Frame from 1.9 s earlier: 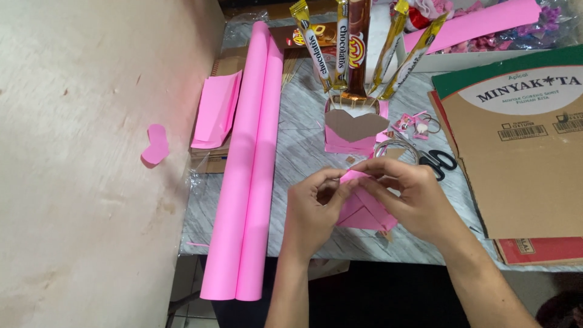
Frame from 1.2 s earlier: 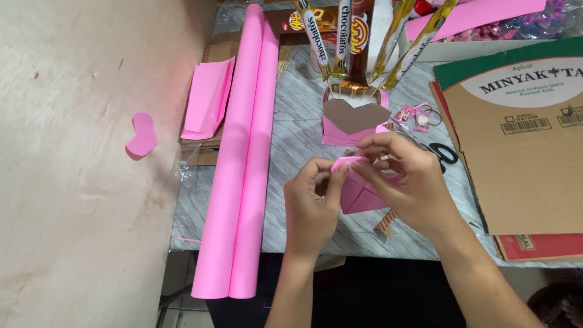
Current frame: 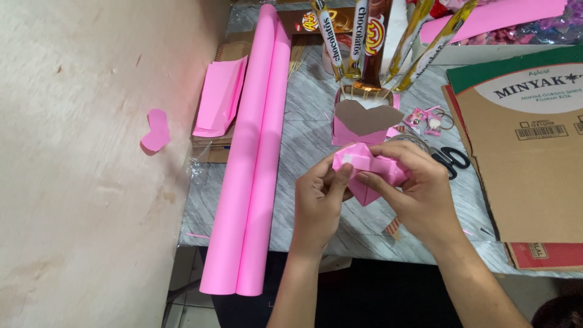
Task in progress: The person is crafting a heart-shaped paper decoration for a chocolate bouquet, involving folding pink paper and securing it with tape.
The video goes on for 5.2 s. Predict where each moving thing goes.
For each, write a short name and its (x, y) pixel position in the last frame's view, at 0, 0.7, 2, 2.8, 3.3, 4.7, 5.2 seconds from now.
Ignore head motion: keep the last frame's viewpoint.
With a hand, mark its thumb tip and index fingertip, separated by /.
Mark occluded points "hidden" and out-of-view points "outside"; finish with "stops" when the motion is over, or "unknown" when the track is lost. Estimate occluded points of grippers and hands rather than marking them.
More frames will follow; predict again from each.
folded pink paper heart: (366, 172) (369, 176) (361, 180) (354, 180) (354, 181) (359, 180) (359, 178)
left hand: (351, 166)/(357, 146) (349, 162)/(365, 156) (339, 162)/(362, 157) (340, 160)/(359, 159) (342, 161)/(359, 157) (342, 164)/(360, 155) (343, 161)/(361, 148)
right hand: (360, 176)/(366, 151) (377, 173)/(365, 151) (349, 171)/(346, 164) (353, 165)/(347, 161) (355, 164)/(347, 162) (365, 164)/(358, 163) (364, 164)/(356, 158)

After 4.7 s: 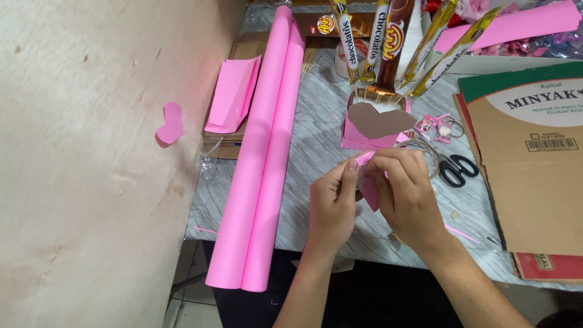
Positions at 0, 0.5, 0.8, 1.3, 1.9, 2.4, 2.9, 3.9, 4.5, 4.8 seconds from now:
folded pink paper heart: (368, 182) (369, 180) (369, 181) (377, 180) (371, 191) (368, 191) (359, 192) (349, 183) (351, 191) (345, 196)
left hand: (352, 165)/(370, 158) (355, 163)/(372, 150) (355, 164)/(372, 150) (358, 165)/(380, 163) (370, 173)/(375, 182) (359, 177)/(364, 170) (358, 181)/(366, 167) (352, 168)/(334, 142) (341, 170)/(335, 142) (340, 174)/(338, 148)
right hand: (375, 167)/(368, 166) (374, 167)/(367, 160) (374, 167)/(368, 163) (365, 160)/(375, 133) (365, 170)/(364, 154) (375, 162)/(371, 156) (370, 170)/(368, 166) (360, 169)/(363, 162) (362, 181)/(360, 174) (363, 187)/(354, 183)

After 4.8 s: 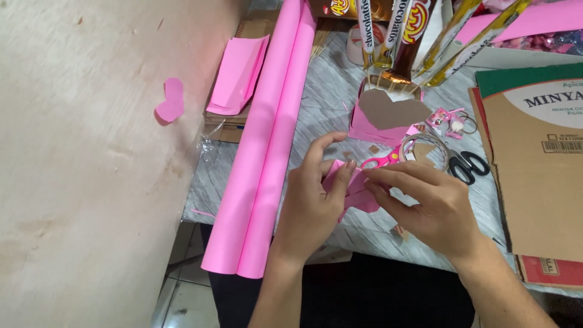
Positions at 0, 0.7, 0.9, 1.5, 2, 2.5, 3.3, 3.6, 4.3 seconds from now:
left hand: (351, 164)/(350, 137) (351, 163)/(349, 137) (351, 165)/(350, 138) (349, 166)/(348, 138) (351, 167)/(350, 138) (360, 166)/(358, 139) (366, 167)/(360, 141) (366, 167)/(359, 141) (357, 164)/(355, 139)
right hand: (372, 180)/(364, 175) (372, 182)/(364, 177) (372, 181)/(361, 174) (372, 179)/(361, 171) (376, 183)/(365, 174) (385, 186)/(376, 187) (378, 186)/(385, 177) (375, 182)/(378, 175) (372, 177)/(374, 170)

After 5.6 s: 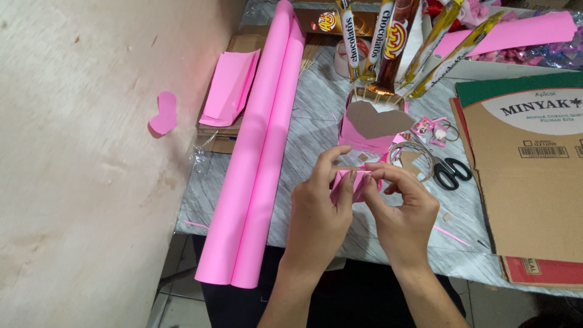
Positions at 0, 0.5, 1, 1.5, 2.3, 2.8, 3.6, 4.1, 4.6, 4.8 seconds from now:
folded pink paper heart: (356, 185) (357, 185) (357, 185) (355, 184) (352, 181) (353, 181) (346, 185) (347, 183) (347, 180) (345, 173)
left hand: (352, 175)/(352, 150) (352, 175)/(351, 150) (355, 176)/(353, 151) (352, 175)/(352, 150) (353, 175)/(353, 152) (360, 177)/(361, 157) (345, 169)/(346, 159) (345, 170)/(348, 159) (344, 170)/(347, 159) (335, 160)/(336, 156)
right hand: (364, 176)/(366, 178) (360, 179)/(365, 179) (358, 181)/(367, 179) (356, 178)/(363, 176) (359, 173)/(364, 172) (363, 179)/(362, 173) (350, 191)/(358, 174) (355, 180)/(355, 173) (356, 174)/(358, 170) (364, 166)/(365, 164)

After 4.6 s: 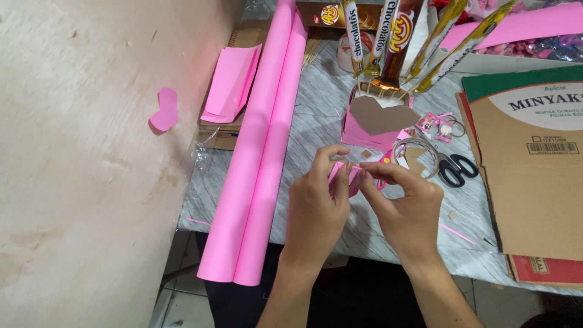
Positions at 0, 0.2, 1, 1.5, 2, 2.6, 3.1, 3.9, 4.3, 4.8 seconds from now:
folded pink paper heart: (350, 178) (348, 171) (352, 180) (369, 187) (380, 130) (385, 123) (381, 118) stops
left hand: (347, 168)/(350, 156) (338, 157)/(339, 153) (334, 156)/(337, 157) (353, 154)/(370, 168) (360, 133)/(344, 110) (361, 114)/(354, 111) (357, 110)/(349, 106) stops
right hand: (359, 172)/(361, 168) (368, 163)/(369, 161) (417, 174)/(410, 159) (398, 180)/(394, 171) (403, 146)/(409, 141) (418, 127)/(424, 124) (415, 121)/(423, 116) (414, 114)/(423, 113) stops

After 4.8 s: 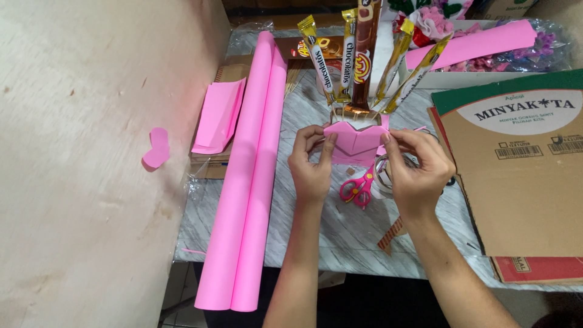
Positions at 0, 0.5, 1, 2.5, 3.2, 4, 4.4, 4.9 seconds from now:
folded pink paper heart: (355, 139) (356, 140) (359, 123) (368, 130) stops
chocolate bouquet in pink box: (357, 114) (357, 114) (354, 98) (360, 106) stops
left hand: (334, 134)/(325, 132) (337, 134)/(325, 128) (337, 121)/(334, 112) (360, 138)/(348, 127) (360, 137)/(345, 134) (372, 144)/(348, 131) (369, 140)/(349, 130) (364, 138)/(350, 130)
right hand: (385, 132)/(391, 133) (385, 131)/(390, 130) (385, 109)/(393, 107) (371, 135)/(380, 116) (374, 127)/(377, 121) (372, 119)/(377, 118) (364, 137)/(377, 119) (363, 137)/(374, 123)

